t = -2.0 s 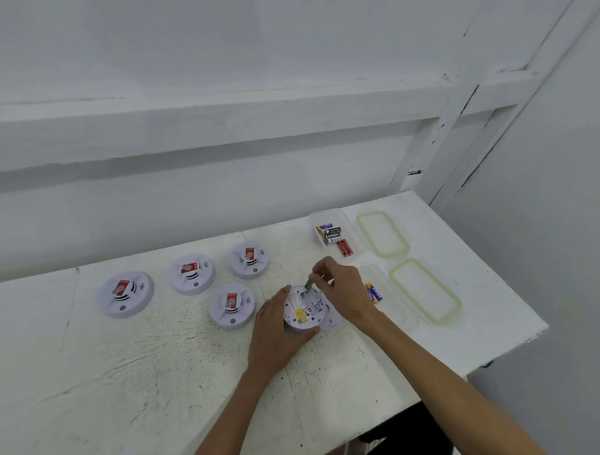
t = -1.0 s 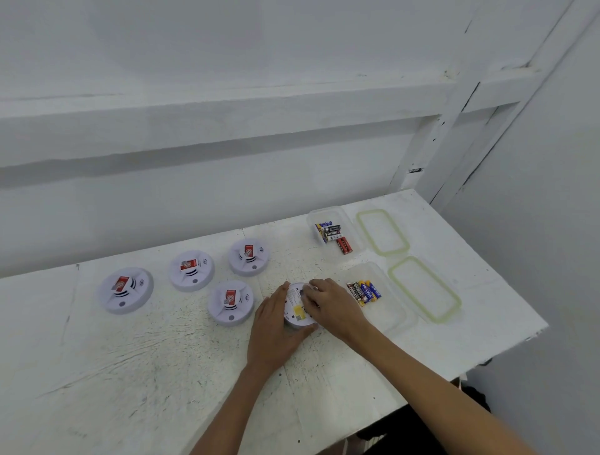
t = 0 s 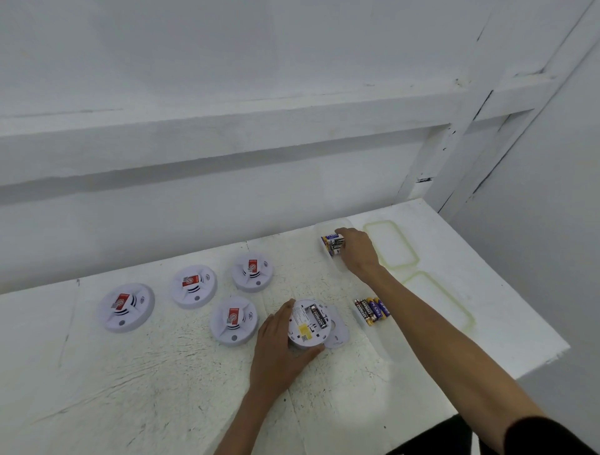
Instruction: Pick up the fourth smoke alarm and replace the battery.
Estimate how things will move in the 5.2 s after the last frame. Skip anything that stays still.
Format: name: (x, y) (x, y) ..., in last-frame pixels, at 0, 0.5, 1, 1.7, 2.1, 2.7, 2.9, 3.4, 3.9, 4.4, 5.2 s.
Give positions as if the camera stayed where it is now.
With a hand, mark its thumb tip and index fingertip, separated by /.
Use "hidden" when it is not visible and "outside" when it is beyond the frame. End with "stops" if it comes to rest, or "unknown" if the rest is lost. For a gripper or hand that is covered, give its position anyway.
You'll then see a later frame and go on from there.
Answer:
white round smoke alarm: (309, 324) (309, 323) (309, 323) (309, 322) (309, 324) (305, 324) (304, 325) (307, 325) (304, 327) (296, 335) (290, 338)
white alarm mounting plate: (338, 328) (338, 328) (338, 328) (338, 328) (338, 328) (338, 328) (338, 328) (338, 328) (338, 328) (325, 328) (305, 337)
black AA battery: (337, 246) hidden hidden (339, 238) (313, 283) (309, 324) (309, 325) (307, 332) (307, 332) (307, 332) hidden
left hand: (322, 342)/(293, 302) (323, 340)/(293, 301) (322, 339)/(294, 302) (322, 340)/(291, 302) (322, 338)/(291, 301) (320, 340)/(291, 305) (321, 342)/(291, 304) (321, 341)/(291, 303) (319, 342)/(294, 305) (311, 352)/(281, 312) (311, 356)/(274, 312)
right hand: (352, 247)/(339, 231) (345, 250)/(337, 240) (336, 243)/(333, 235) (340, 231)/(336, 228) (314, 270)/(316, 269) (315, 327)/(323, 324) (315, 332)/(317, 326) (320, 326)/(323, 309) (322, 323)/(319, 308) (318, 332)/(331, 310) (304, 344)/(317, 292)

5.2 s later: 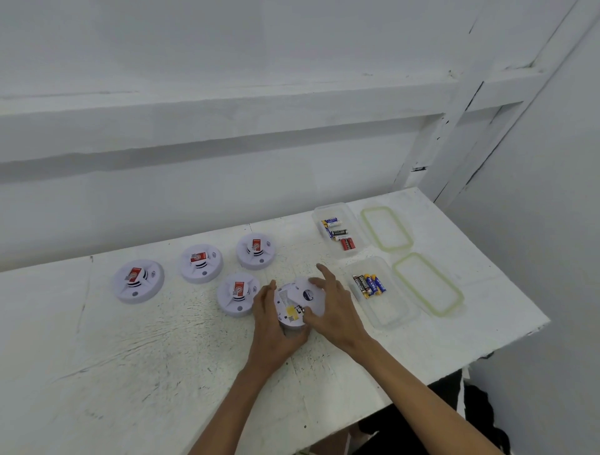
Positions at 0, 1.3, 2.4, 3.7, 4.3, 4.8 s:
white alarm mounting plate: (307, 296) (299, 300) stops
right hand: (305, 313)/(317, 266) (306, 312)/(304, 261) (296, 312)/(300, 283) (294, 313)/(291, 286) (288, 312)/(296, 287) (323, 311)/(312, 281)

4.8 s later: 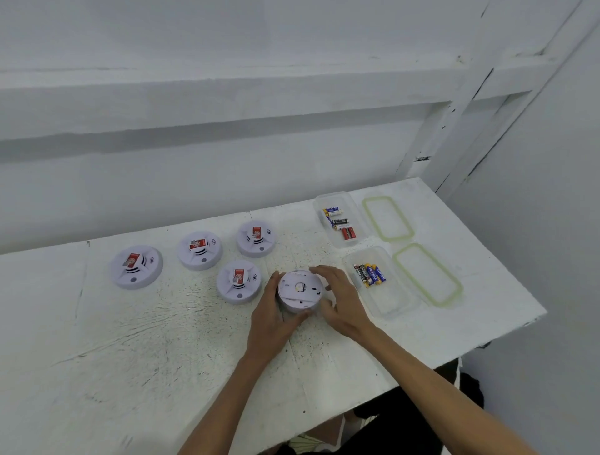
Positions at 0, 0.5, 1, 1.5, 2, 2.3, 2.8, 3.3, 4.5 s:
white round smoke alarm: (300, 292) (304, 286) (304, 290) (309, 286) (303, 277) stops
left hand: (311, 307)/(279, 273) (297, 300)/(288, 281) (288, 292)/(282, 268) (295, 274)/(293, 268) (312, 292)/(291, 258) (308, 294)/(293, 257) (309, 295)/(293, 259) (314, 295)/(294, 259) (290, 279)/(288, 264)
right hand: (324, 299)/(313, 269) (318, 288)/(317, 279) (323, 277)/(317, 294) (321, 272)/(313, 291) (316, 268)/(300, 281) (318, 270)/(300, 282) stops

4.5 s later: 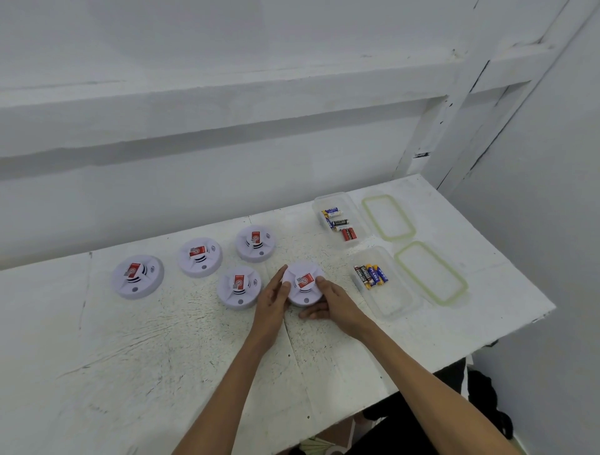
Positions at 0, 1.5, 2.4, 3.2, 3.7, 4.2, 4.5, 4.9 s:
white round smoke alarm: (304, 283) (304, 283) (303, 283) (234, 273) (171, 303) (170, 311) (173, 310) (169, 312)
left hand: (289, 283)/(287, 268) (289, 283)/(287, 269) (289, 283)/(287, 269) (213, 278)/(211, 262) (162, 324)/(157, 296) (159, 331)/(158, 314) (173, 314)/(152, 293) (230, 306)/(216, 281)
right hand: (317, 277)/(302, 288) (317, 277)/(303, 289) (315, 278)/(303, 289) (248, 268)/(254, 265) (183, 321)/(191, 295) (190, 323)/(189, 303) (200, 311)/(197, 296) (239, 291)/(238, 276)

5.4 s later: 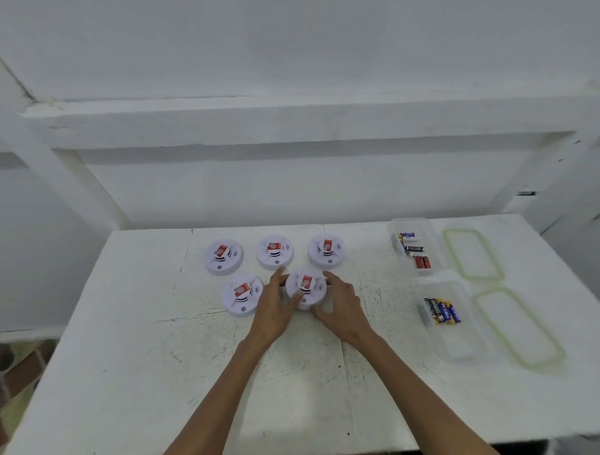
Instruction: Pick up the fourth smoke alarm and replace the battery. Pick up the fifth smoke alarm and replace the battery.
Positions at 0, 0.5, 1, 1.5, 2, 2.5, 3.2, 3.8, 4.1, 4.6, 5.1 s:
white round smoke alarm: (306, 287) (334, 278) (347, 303) (351, 307) (350, 308) (350, 308) (351, 303) (353, 303) (353, 303) (354, 304) (363, 306)
white alarm mounting plate: hidden (335, 280) (351, 298) (354, 300) (354, 301) (356, 299) (389, 301) (397, 308) (401, 312) (408, 320) (408, 320)
black and gold AA battery: hidden hidden hidden hidden hidden hidden (352, 295) (352, 295) (352, 295) (355, 296) (364, 298)
left hand: (305, 294)/(291, 269) (328, 300)/(313, 269) (359, 324)/(341, 288) (356, 324)/(336, 284) (358, 327)/(337, 285) (359, 326)/(338, 284) (360, 325)/(339, 285) (357, 324)/(344, 286) (357, 325)/(343, 287) (357, 328)/(341, 289) (367, 328)/(349, 291)
right hand: (308, 306)/(321, 277) (356, 276)/(351, 286) (375, 294)/(370, 320) (344, 315)/(366, 293) (345, 313)/(361, 293) (348, 314)/(363, 291) (394, 304)/(399, 290) (375, 297)/(370, 298) (373, 296)/(365, 302) (366, 292)/(366, 303) (377, 296)/(383, 291)

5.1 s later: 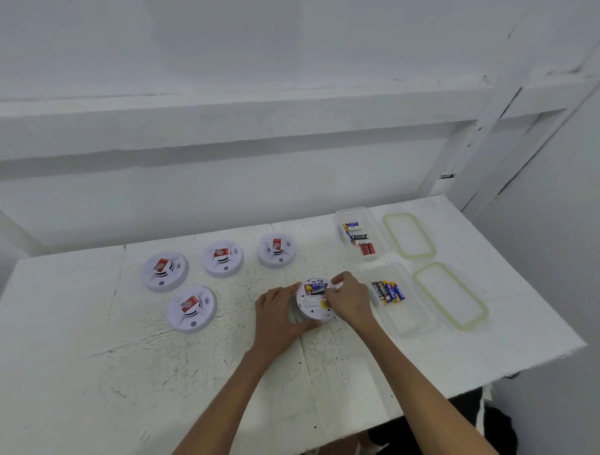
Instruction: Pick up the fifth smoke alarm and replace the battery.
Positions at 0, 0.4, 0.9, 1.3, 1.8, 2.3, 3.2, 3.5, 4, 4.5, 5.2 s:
white round smoke alarm: (317, 299) (327, 298) (336, 297) (336, 296) (331, 297) (326, 302) (330, 298) (335, 297) (335, 297) (328, 289) (329, 287)
black and gold AA battery: (317, 292) (345, 287) (398, 280) (396, 283) stops
blue and yellow AA battery: (316, 286) (316, 286) (316, 286) (316, 286) (316, 286) (322, 284) (332, 280) (379, 267) (394, 279) (392, 282) (390, 285)
left hand: (322, 320)/(302, 287) (333, 315)/(319, 286) (336, 316)/(318, 278) (335, 314)/(317, 279) (334, 314)/(317, 281) (335, 316)/(318, 285) (335, 316)/(318, 282) (336, 318)/(317, 281) (335, 317)/(316, 281) (330, 306)/(311, 277) (330, 305)/(311, 274)
right hand: (329, 287)/(334, 282) (343, 287)/(345, 285) (399, 287)/(406, 288) (404, 297)/(404, 295) (346, 285)/(345, 282) (321, 277)/(334, 277) (334, 285)/(333, 278) (376, 270)/(377, 267) (386, 276)/(382, 276) (360, 241)/(352, 221) (352, 228)/(349, 226)

